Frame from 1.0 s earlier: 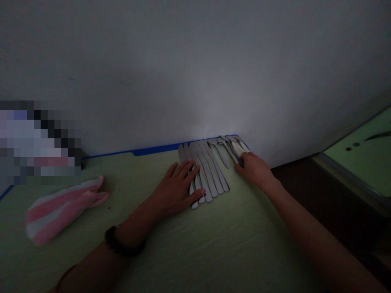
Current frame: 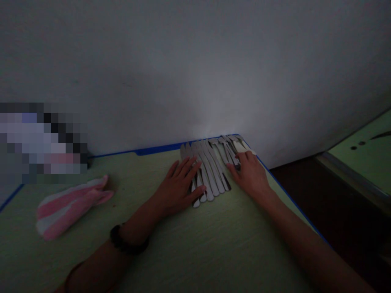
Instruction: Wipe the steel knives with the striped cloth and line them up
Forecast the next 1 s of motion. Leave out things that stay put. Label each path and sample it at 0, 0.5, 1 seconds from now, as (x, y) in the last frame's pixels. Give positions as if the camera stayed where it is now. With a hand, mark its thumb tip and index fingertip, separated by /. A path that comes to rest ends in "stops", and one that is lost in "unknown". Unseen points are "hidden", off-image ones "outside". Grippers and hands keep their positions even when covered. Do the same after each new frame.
pink and white striped cloth: (71, 207) outside outside
steel table knife: (236, 156) (235, 164) (235, 164)
left hand: (204, 190)/(202, 165) (115, 195)/(102, 170) (80, 220)/(99, 192)
right hand: (229, 165)/(235, 159) (141, 214)/(142, 192) (136, 220)/(131, 202)

